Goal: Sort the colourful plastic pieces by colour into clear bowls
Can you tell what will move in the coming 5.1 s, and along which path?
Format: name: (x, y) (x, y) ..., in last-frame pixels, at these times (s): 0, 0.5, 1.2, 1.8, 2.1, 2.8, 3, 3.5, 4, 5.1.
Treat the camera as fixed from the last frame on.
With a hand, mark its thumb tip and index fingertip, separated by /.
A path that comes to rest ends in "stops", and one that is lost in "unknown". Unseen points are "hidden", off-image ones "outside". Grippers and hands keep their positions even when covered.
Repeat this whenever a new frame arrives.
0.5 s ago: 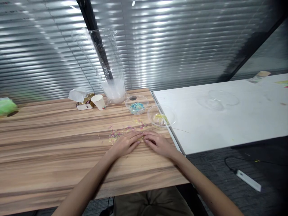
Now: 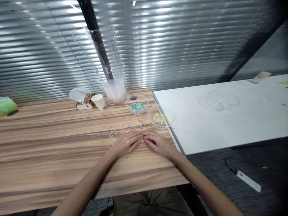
small colourful plastic pieces: (126, 132) (126, 132) (126, 132) (127, 132) (127, 132) (126, 132) (126, 132) (127, 131) (128, 130) (119, 137)
left hand: (139, 142)/(145, 136) (139, 143)/(145, 137) (131, 139)/(141, 134) (131, 137)/(139, 133) (130, 136)/(136, 131) (134, 138)/(140, 135) (131, 137)/(139, 133) (121, 130)/(128, 124) (132, 139)/(136, 128) (111, 166)/(110, 148)
right hand: (146, 140)/(142, 142) (146, 140)/(142, 141) (148, 138)/(143, 137) (144, 142)/(140, 135) (145, 141)/(140, 134) (144, 143)/(139, 136) (143, 143)/(139, 135) (143, 146)/(137, 136) (142, 148)/(136, 138) (143, 150)/(135, 145)

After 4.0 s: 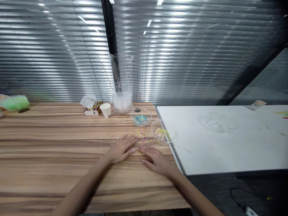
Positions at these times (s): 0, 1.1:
small colourful plastic pieces: (130, 140) (122, 146)
left hand: (134, 150)/(139, 140) (110, 176)/(112, 157)
right hand: (143, 160)/(137, 149) (143, 163)/(136, 157)

